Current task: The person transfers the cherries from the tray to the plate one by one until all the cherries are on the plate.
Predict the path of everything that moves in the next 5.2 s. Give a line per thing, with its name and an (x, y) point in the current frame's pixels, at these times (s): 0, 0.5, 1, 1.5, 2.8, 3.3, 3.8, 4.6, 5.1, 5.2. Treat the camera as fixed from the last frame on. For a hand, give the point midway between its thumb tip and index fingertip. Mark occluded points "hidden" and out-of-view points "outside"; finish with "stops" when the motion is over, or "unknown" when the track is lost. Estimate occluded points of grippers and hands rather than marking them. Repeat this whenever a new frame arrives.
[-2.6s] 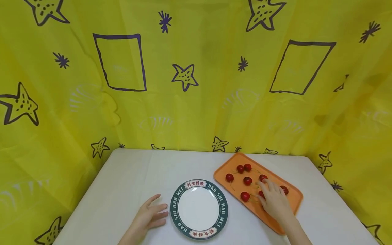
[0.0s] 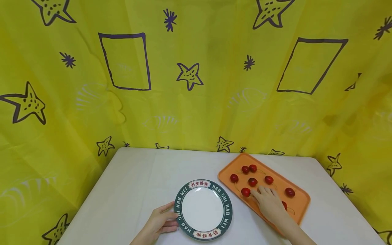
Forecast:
red cherry: (246, 193) (232, 184) (218, 183) (209, 186) (205, 192) stops
right hand: (255, 197) (241, 191) (227, 188) (218, 191) (214, 195) (216, 193) (230, 191) (259, 195) (276, 204) (278, 205)

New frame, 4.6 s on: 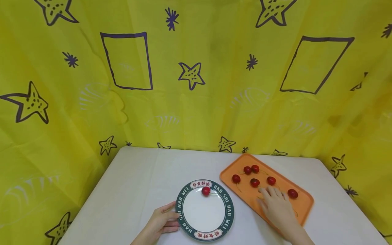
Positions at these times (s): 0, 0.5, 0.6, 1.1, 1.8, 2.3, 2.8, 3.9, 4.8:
red cherry: (275, 209) (275, 209) (275, 209) (275, 209) (275, 209) (275, 209) (275, 208) (263, 189) (226, 182)
right hand: (261, 196) (278, 205) (280, 206) (285, 210) (285, 213) (285, 214) (284, 214) (272, 196) (234, 188)

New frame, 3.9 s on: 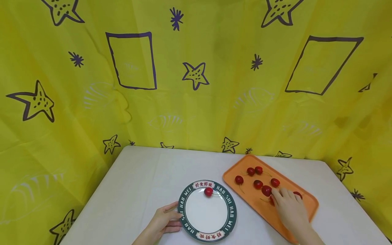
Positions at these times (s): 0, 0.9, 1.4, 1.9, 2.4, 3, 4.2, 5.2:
red cherry: (266, 191) (228, 183) (213, 184) (202, 188) (198, 192) (198, 193) stops
right hand: (276, 198) (237, 189) (222, 190) (211, 192) (206, 195) (206, 197) (207, 199) (219, 187)

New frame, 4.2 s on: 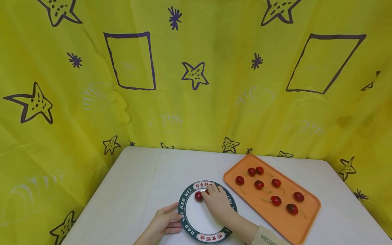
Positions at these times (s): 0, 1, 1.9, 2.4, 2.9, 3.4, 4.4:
red cherry: (240, 180) (240, 180) (240, 180) (240, 180) (239, 180) (236, 178) (212, 181)
right hand: (207, 199) (219, 187) (242, 183) (244, 187) (245, 188) (245, 186) (224, 189)

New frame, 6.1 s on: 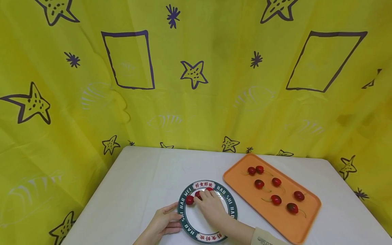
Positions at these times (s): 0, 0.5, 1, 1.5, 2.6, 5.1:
right hand: (201, 205) (201, 207) (202, 206) (208, 199) (254, 201) unknown

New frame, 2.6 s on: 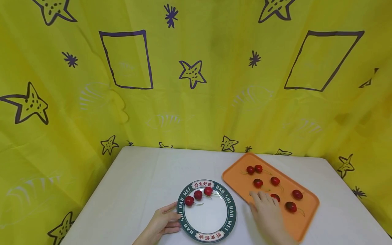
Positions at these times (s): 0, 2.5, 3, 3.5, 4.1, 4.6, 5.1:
dark red cherry: (291, 207) hidden (286, 198) (275, 189) (253, 183) (232, 184) (217, 192)

